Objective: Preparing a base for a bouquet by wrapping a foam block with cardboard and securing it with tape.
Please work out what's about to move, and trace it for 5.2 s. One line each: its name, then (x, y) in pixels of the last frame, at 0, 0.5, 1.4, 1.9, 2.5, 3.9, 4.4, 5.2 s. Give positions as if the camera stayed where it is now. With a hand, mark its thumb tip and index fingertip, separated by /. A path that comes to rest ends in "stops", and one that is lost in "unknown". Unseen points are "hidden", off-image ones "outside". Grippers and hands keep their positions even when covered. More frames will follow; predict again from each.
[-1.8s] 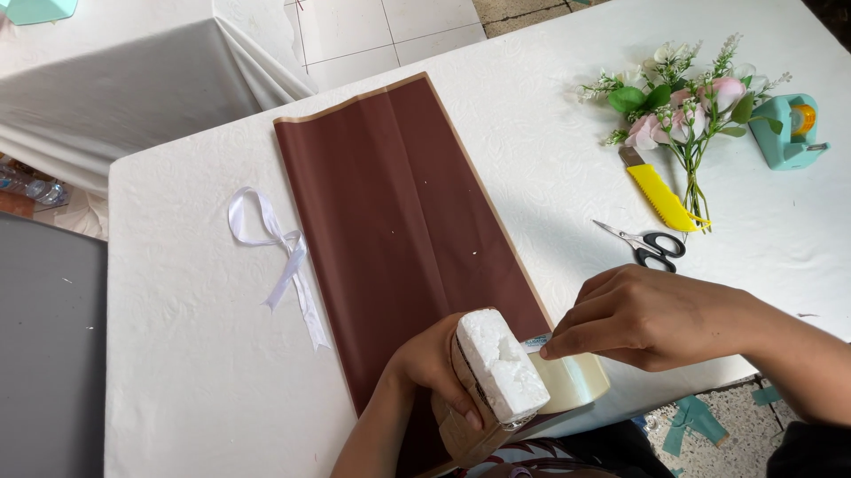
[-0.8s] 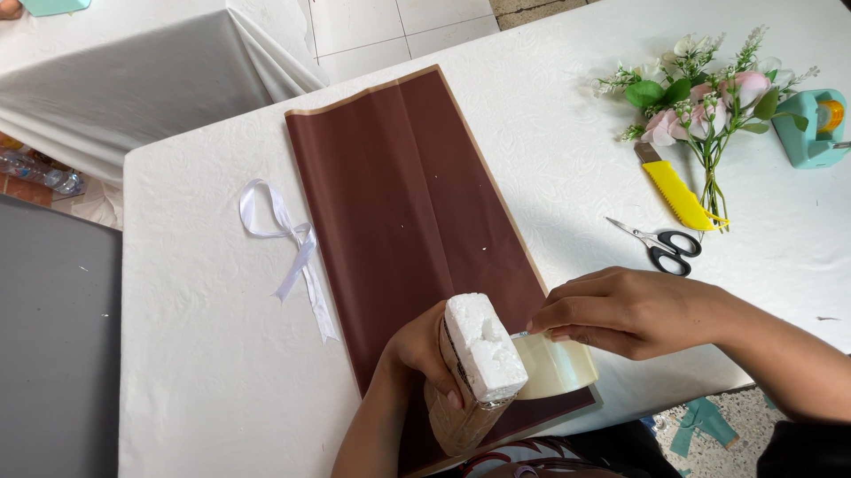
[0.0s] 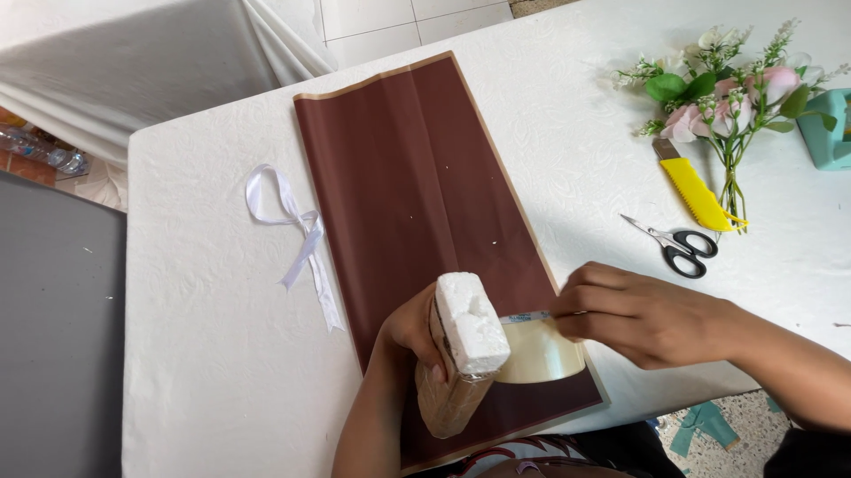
cardboard-wrapped foam block: (461, 356) (473, 362) (462, 353) (382, 338) (318, 285) (530, 358) (457, 307) (463, 306)
roll of clear packing tape: (539, 348) (550, 360) (539, 340) (448, 297) (402, 242) (524, 281) (441, 233) (380, 230)
strip of clear tape: hidden hidden hidden (502, 256) (437, 199) hidden (541, 302) (572, 230)
left hand: (443, 385)/(481, 339) (452, 384)/(493, 342) (448, 375)/(482, 330) (370, 360)/(415, 294) (314, 299)/(376, 229) (542, 390)/(510, 318) (484, 296)/(444, 252) (485, 307)/(395, 247)
right hand: (588, 338)/(554, 333) (572, 344)/(564, 351) (555, 317)/(548, 323) (519, 241)/(509, 232) (444, 225)/(440, 183) (582, 229)/(626, 195) (570, 289)/(557, 250) (526, 348)/(576, 223)

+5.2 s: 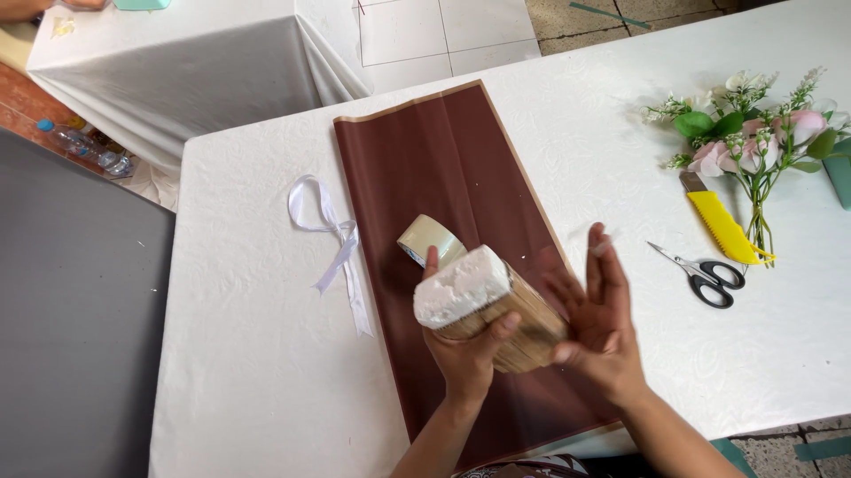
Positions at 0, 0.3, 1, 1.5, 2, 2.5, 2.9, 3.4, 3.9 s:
cardboard-wrapped foam block: (492, 312) (503, 318) (533, 314) (492, 254) stops
strip of clear tape: (601, 246) (531, 219) (502, 223) (559, 317) (499, 275) (511, 265) (511, 273) (504, 269) (511, 266)
left hand: (514, 314)/(429, 254) (528, 342)/(465, 269) (541, 350)/(524, 294) (481, 271)/(453, 250) (493, 274)/(458, 252) stops
right hand: (553, 355)/(604, 240) (527, 354)/(555, 228) (557, 343)/(519, 225) (572, 299)/(567, 296) (504, 279)/(535, 205) (505, 268)/(533, 231) (530, 270)/(536, 242) (504, 269)/(530, 237) (504, 266)/(527, 240)

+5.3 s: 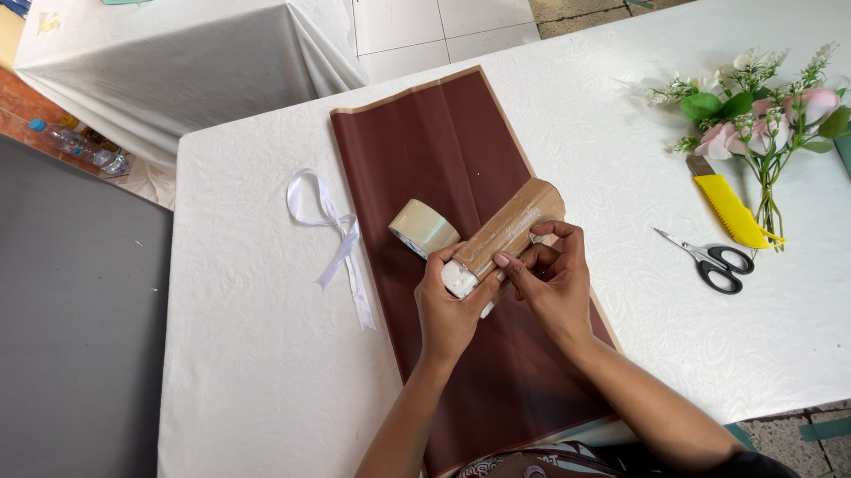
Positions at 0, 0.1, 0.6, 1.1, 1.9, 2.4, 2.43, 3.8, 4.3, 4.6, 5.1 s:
cardboard-wrapped foam block: (504, 240) (503, 239) (502, 239) (505, 238) (474, 223) (471, 226) (470, 225) (470, 228) (470, 227) (471, 231) (483, 235)
strip of clear tape: hidden hidden (518, 272) (510, 274) (489, 261) (489, 268) (489, 268) (480, 257) (473, 259) (472, 257) (481, 259)
left hand: (506, 273)/(466, 247) (506, 273)/(464, 245) (505, 271)/(464, 243) (501, 272)/(466, 241) (479, 252)/(436, 238) (471, 252)/(430, 239) (469, 251)/(428, 239) (451, 240)/(430, 238) (433, 243)/(423, 242) (428, 245)/(424, 246) (431, 245)/(435, 252)
right hand: (499, 257)/(536, 231) (500, 258)/(538, 233) (508, 246)/(535, 237) (504, 257)/(535, 236) (502, 273)/(532, 236) (504, 285)/(506, 279) (505, 284)/(506, 280) (506, 266)/(503, 274) (502, 263)/(500, 270) (504, 264)/(503, 270) (510, 268)/(514, 277)

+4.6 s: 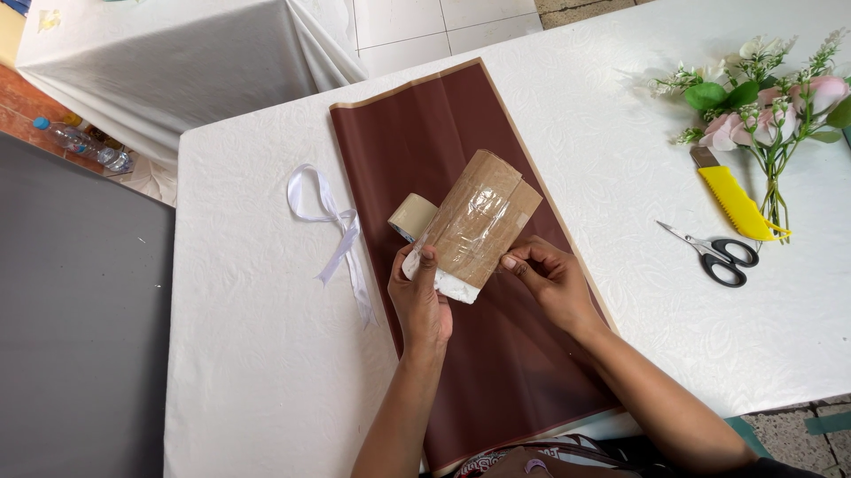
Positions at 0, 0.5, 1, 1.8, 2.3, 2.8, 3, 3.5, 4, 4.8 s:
cardboard-wrapped foam block: (472, 226) (485, 230) (511, 242) (512, 243) (539, 243) (538, 285) (537, 310) (537, 288) (520, 290) (539, 276)
strip of clear tape: (473, 252) (482, 254) (500, 270) (506, 266) hidden hidden hidden hidden hidden hidden
left hand: (429, 240)/(425, 242) (431, 240)/(436, 247) (449, 236)/(475, 236) (463, 247)/(464, 256) (450, 284)/(467, 249) (566, 345)/(518, 273) (553, 338)/(510, 271) (548, 338)/(502, 259) (527, 323)/(503, 285) (454, 247)/(391, 196)
right hand: (506, 259)/(504, 265) (512, 263)/(515, 271) (522, 286)/(530, 287) (488, 291)/(526, 229) (556, 278)/(573, 228) (527, 321)/(548, 273) (533, 338)/(538, 270) (526, 321)/(523, 293) (539, 319)/(544, 270) (519, 260)/(547, 245)

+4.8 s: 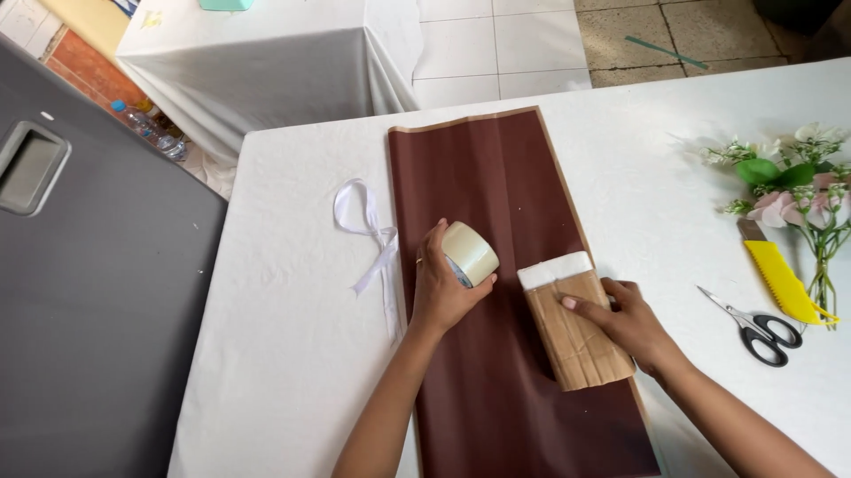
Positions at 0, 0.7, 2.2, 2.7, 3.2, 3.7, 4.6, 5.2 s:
cardboard-wrapped foam block: (576, 323) (576, 325) (478, 354) stops
roll of clear packing tape: (467, 254) (270, 304) stops
white satin ribbon: (382, 240) (382, 240) (382, 240) (382, 240) (215, 263) (547, 236) (550, 287) (551, 306)
left hand: (493, 281)/(441, 223) (347, 289)/(308, 244) (445, 293)/(411, 254) (438, 300)/(427, 272) (222, 272)/(205, 267) (576, 258)/(581, 248) (425, 252)/(437, 243) (392, 325)/(403, 314)
right hand: (559, 303)/(585, 293) (562, 301)/(580, 297) (485, 275)/(487, 293) (492, 164)/(491, 158) (750, 221)/(753, 222) (611, 284)/(630, 199) (691, 328)/(669, 322) (717, 298)/(713, 316)

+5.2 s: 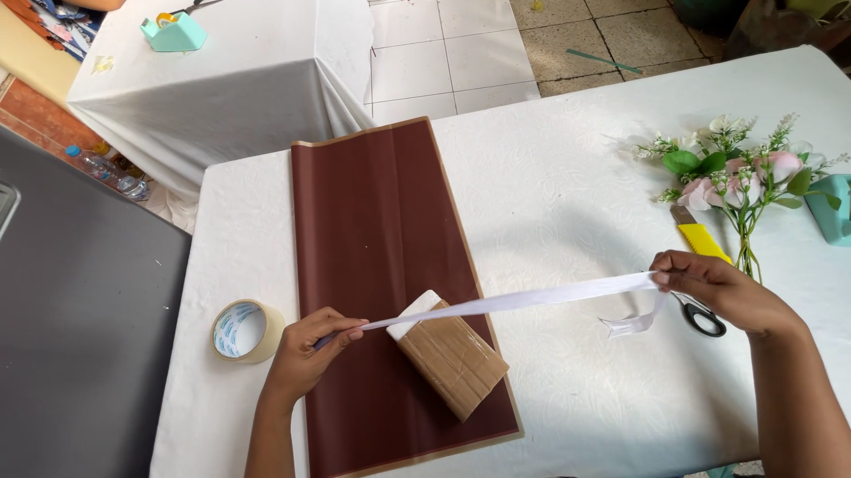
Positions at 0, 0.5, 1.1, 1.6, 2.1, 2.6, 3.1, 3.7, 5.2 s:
white satin ribbon: (512, 301) (514, 301) (559, 294) (552, 322) (566, 304) (547, 300) (475, 282) (475, 284) (465, 297)
left hand: (358, 335)/(369, 324) (355, 334)/(350, 330) (565, 297)/(562, 295) (563, 287)/(585, 317) (546, 312)/(547, 311) (458, 268)/(461, 268) (408, 197)/(410, 175) (457, 229)/(470, 188) (374, 172)/(368, 156)
right hand: (658, 277)/(657, 294) (669, 276)/(674, 285) (567, 286)/(565, 288) (591, 294)/(596, 291) (587, 298)/(577, 299) (638, 327)/(633, 315) (570, 379)/(573, 376) (471, 270)/(458, 260) (575, 430)/(559, 433)

